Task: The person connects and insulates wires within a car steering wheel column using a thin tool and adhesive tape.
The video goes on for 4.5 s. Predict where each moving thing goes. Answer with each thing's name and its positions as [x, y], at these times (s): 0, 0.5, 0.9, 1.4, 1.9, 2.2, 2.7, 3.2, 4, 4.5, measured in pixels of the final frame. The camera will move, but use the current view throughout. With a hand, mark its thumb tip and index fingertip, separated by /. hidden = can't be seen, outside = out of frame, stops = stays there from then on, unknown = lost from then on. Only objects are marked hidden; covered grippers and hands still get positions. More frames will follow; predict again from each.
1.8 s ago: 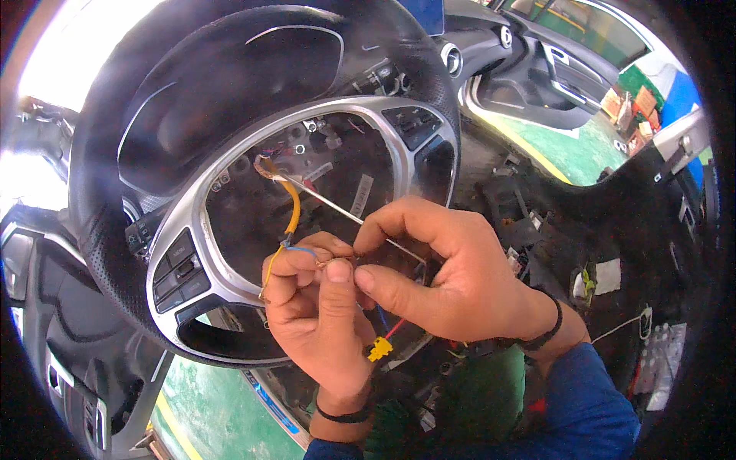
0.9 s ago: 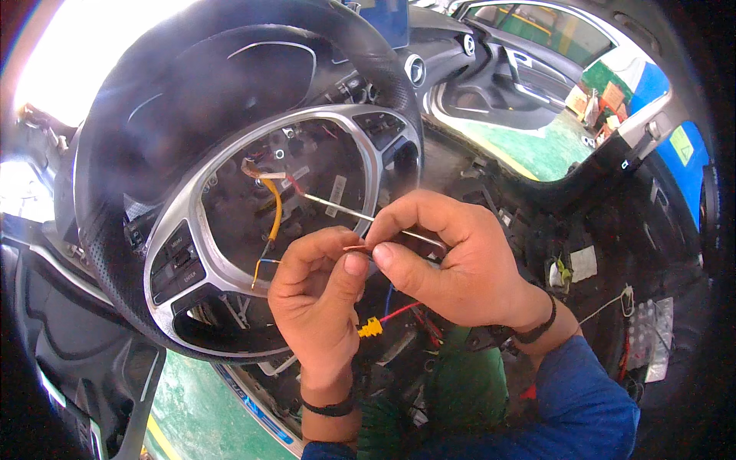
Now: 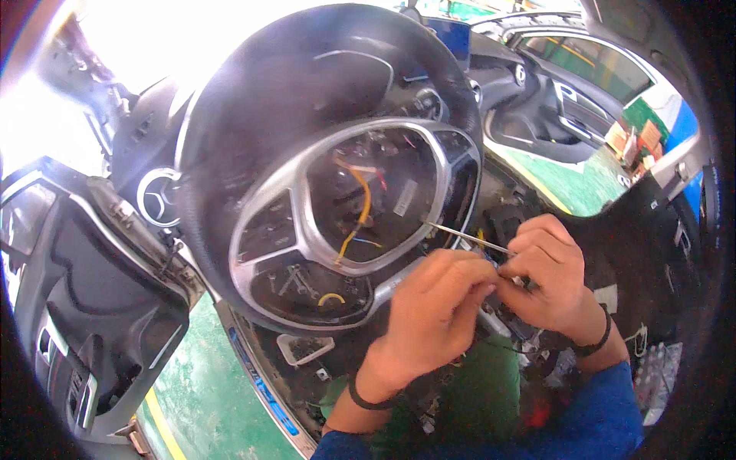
thin metal L-shaped key: [489, 245] [500, 251] [509, 256] [507, 249] [504, 243] [501, 239] [454, 242] [465, 248] [489, 260] [482, 261]
yellow connector with red and blue wires: [506, 283] [517, 312] [520, 302] hidden hidden hidden hidden [534, 348] [486, 303] [504, 305]
left hand: [484, 283]/[489, 275] [503, 303]/[509, 295] [507, 296]/[514, 291] [504, 290]/[518, 283] [493, 301]/[516, 280] [489, 297]/[511, 275] [482, 297]/[501, 274] [506, 332]/[531, 318] [479, 298]/[483, 296] [453, 280]/[460, 280]
right hand: [498, 279]/[510, 272] [514, 310]/[503, 306] [520, 292]/[521, 278] [518, 275]/[529, 272] [510, 295]/[507, 282] [514, 270]/[514, 260] [513, 288]/[508, 270] [556, 235]/[539, 233] [496, 316]/[503, 303] [511, 304]/[509, 297]

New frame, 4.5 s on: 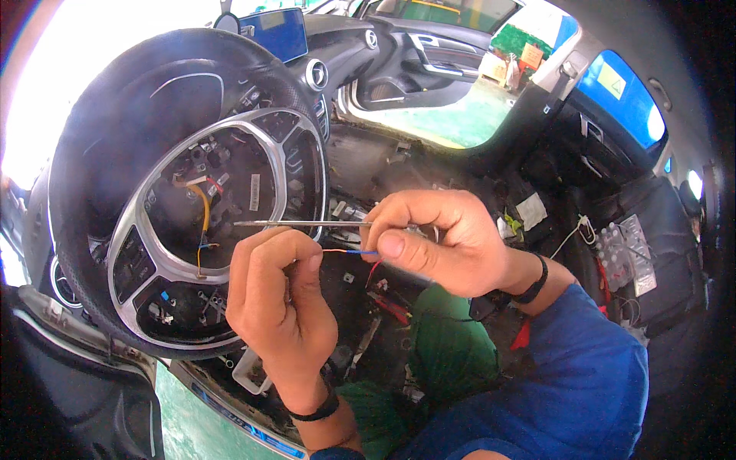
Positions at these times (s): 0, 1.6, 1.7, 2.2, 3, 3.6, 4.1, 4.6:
thin metal L-shaped key: [328, 223] [347, 245] [346, 244] [345, 227] [307, 243] [321, 235] [330, 234] [374, 200]
yellow connector with red and blue wires: [373, 258] [376, 282] [378, 285] [391, 275] [355, 273] [369, 266] [379, 251] [371, 261]
yellow-sleeved wire harness: [207, 216] [207, 216] [207, 216] [207, 216] [214, 211] [226, 207] [217, 208] [213, 206]
left hand: [309, 253]/[309, 250] [306, 237]/[305, 232] [307, 236]/[304, 231] [221, 261]/[221, 258] [222, 247]/[241, 222] [272, 223]/[265, 208] [234, 240]/[243, 209] [250, 238]/[247, 238]
right hand: [380, 254]/[375, 247] [372, 256]/[384, 250] [373, 255]/[384, 249] [374, 234]/[380, 230] [330, 243]/[332, 236] [342, 230]/[344, 229] [343, 223]/[347, 225] [342, 227]/[344, 218]

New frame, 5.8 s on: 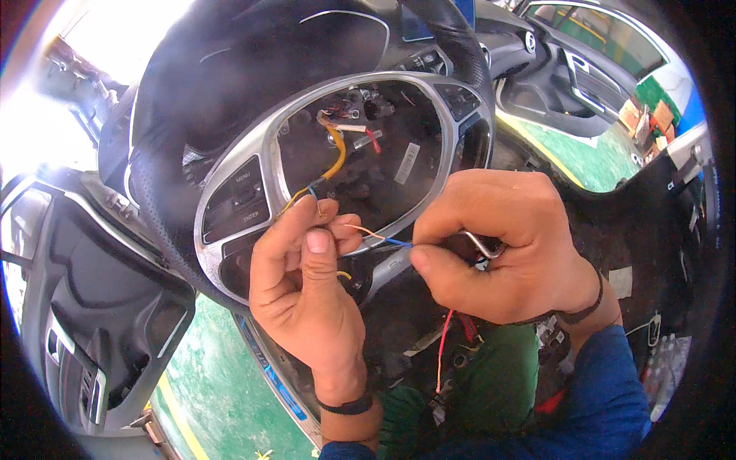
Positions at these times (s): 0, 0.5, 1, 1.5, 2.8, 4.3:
thin metal L-shaped key: [471, 237] [441, 246] [521, 236] [466, 188] [440, 202] hidden
yellow connector with red and blue wires: [449, 313] [482, 301] [503, 305] [447, 245] [416, 261] [466, 290]
yellow-sleeved wire harness: [339, 161] [341, 165] [372, 166] [383, 163] [371, 159] [365, 164]
left hand: [321, 233]/[302, 205] [332, 216]/[304, 205] [374, 238]/[385, 220] [384, 237]/[399, 215] [387, 226]/[362, 197] [374, 236]/[348, 205]
right hand: [427, 255]/[431, 247] [459, 250]/[464, 241] [480, 259]/[484, 248] [432, 195]/[422, 213] [404, 214]/[398, 212] [457, 246]/[451, 234]

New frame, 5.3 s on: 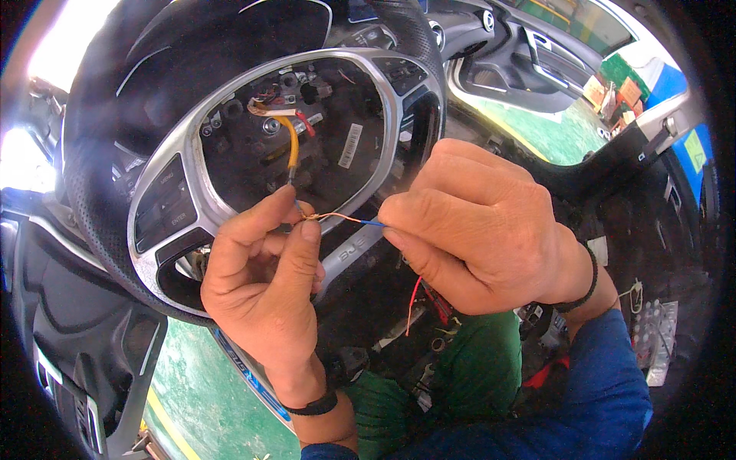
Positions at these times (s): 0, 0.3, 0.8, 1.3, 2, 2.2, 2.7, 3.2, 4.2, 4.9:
thin metal L-shaped key: hidden hidden hidden hidden hidden hidden hidden [391, 255] [381, 251] [406, 240]
yellow connector with red and blue wires: [419, 278] [418, 278] [417, 281] [418, 284] [413, 290] [415, 283] [414, 286] [420, 273] [413, 276] [441, 268]

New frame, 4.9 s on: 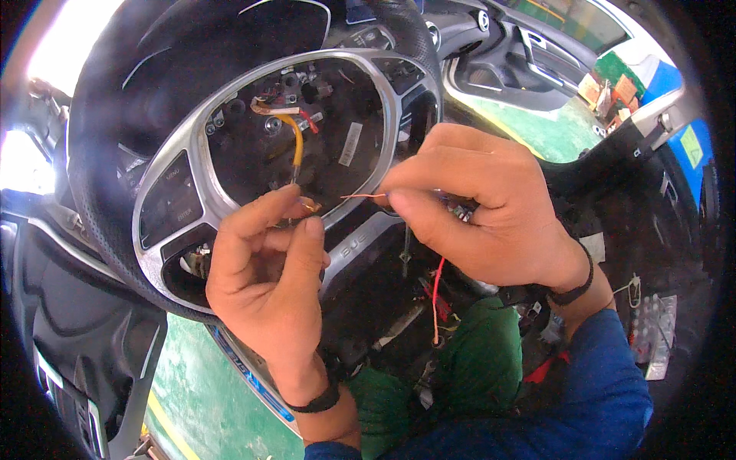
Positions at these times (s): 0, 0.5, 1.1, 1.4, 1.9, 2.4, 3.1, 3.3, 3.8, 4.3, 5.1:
thin metal L-shaped key: [407, 236] [461, 246] [511, 256] [493, 299] [577, 211] hidden hidden hidden hidden hidden hidden
yellow connector with red and blue wires: [442, 262] [453, 305] [498, 282] [485, 327] [506, 334] [493, 303] [491, 271] [505, 235] [513, 246] [476, 300] [497, 315]
left hand: [316, 224]/[283, 196] [344, 252]/[332, 241] [450, 313]/[446, 308] [443, 323]/[439, 316] [472, 318]/[467, 312] [476, 309]/[473, 303] [460, 288]/[463, 279] [435, 266]/[436, 262] [437, 270]/[437, 247] [420, 254]/[425, 251] [427, 263]/[432, 262]
right hand: [406, 198]/[391, 191] [418, 247]/[399, 239] [466, 273]/[463, 259] [512, 254]/[499, 256] [585, 147]/[565, 172] [491, 298]/[478, 307] [489, 276]/[505, 267] [497, 272]/[506, 260] [507, 268]/[518, 257] [484, 277]/[480, 257] [477, 290]/[476, 275]

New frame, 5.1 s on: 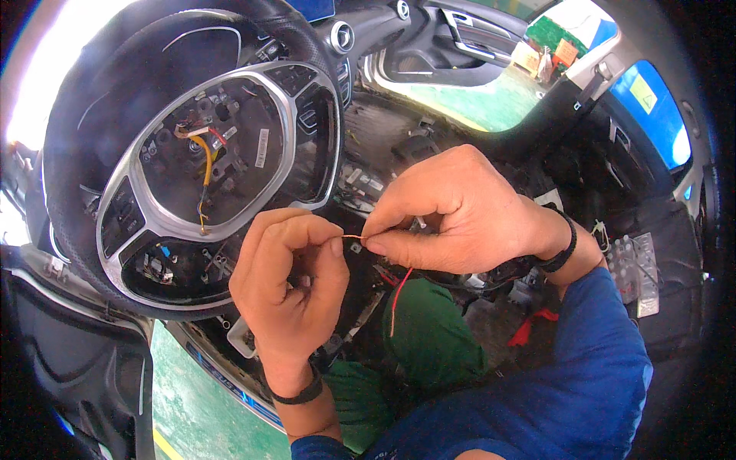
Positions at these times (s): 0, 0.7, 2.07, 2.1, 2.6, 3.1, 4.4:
thin metal L-shaped key: hidden [432, 228] [376, 177] [375, 176] [363, 164] [357, 158] [331, 189]
yellow connector with red and blue wires: [407, 271] [413, 276] [363, 238] [362, 237] [351, 225] [350, 219] [317, 238]
left hand: [330, 234]/[327, 231] [292, 233]/[285, 223] [224, 228]/[202, 209] [227, 226]/[206, 210] [201, 227]/[227, 228] [205, 219]/[232, 219] [223, 216]/[223, 217]
right hand: [379, 250]/[376, 237] [388, 246]/[391, 234] [334, 209]/[334, 211] [331, 209]/[332, 210] [321, 198]/[325, 196] [318, 194]/[321, 193] [306, 200]/[303, 195]

